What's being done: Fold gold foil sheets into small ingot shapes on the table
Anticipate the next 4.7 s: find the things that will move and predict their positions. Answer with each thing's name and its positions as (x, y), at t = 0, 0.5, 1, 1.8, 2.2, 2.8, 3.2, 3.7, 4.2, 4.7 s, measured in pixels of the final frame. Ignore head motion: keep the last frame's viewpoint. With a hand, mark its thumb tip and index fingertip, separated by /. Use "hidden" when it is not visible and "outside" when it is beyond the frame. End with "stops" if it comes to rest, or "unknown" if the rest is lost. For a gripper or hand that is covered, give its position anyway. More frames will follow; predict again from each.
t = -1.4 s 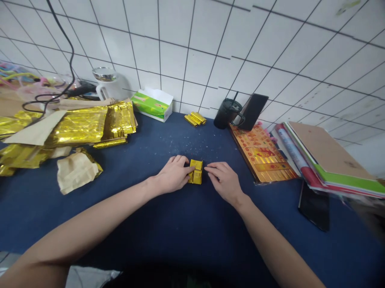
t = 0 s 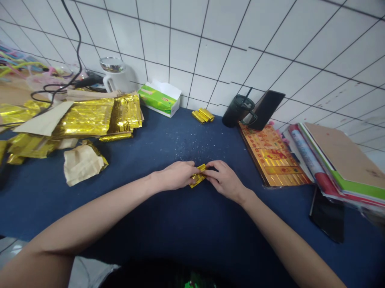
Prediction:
left hand: (194, 180)/(198, 178) (200, 180)/(196, 180) (194, 176)/(198, 177) (193, 177)/(202, 173) (194, 176)/(200, 173) (192, 179)/(196, 177) (191, 181)/(195, 178) (190, 178)/(195, 176) (190, 178)/(198, 174) (192, 185)/(197, 170)
right hand: (209, 176)/(202, 175) (206, 171)/(202, 175) (204, 169)/(202, 172) (206, 170)/(203, 171) (206, 169)/(203, 171) (206, 169)/(205, 170) (207, 169)/(206, 171) (209, 171)/(206, 167) (198, 185)/(199, 167) (191, 192)/(200, 168)

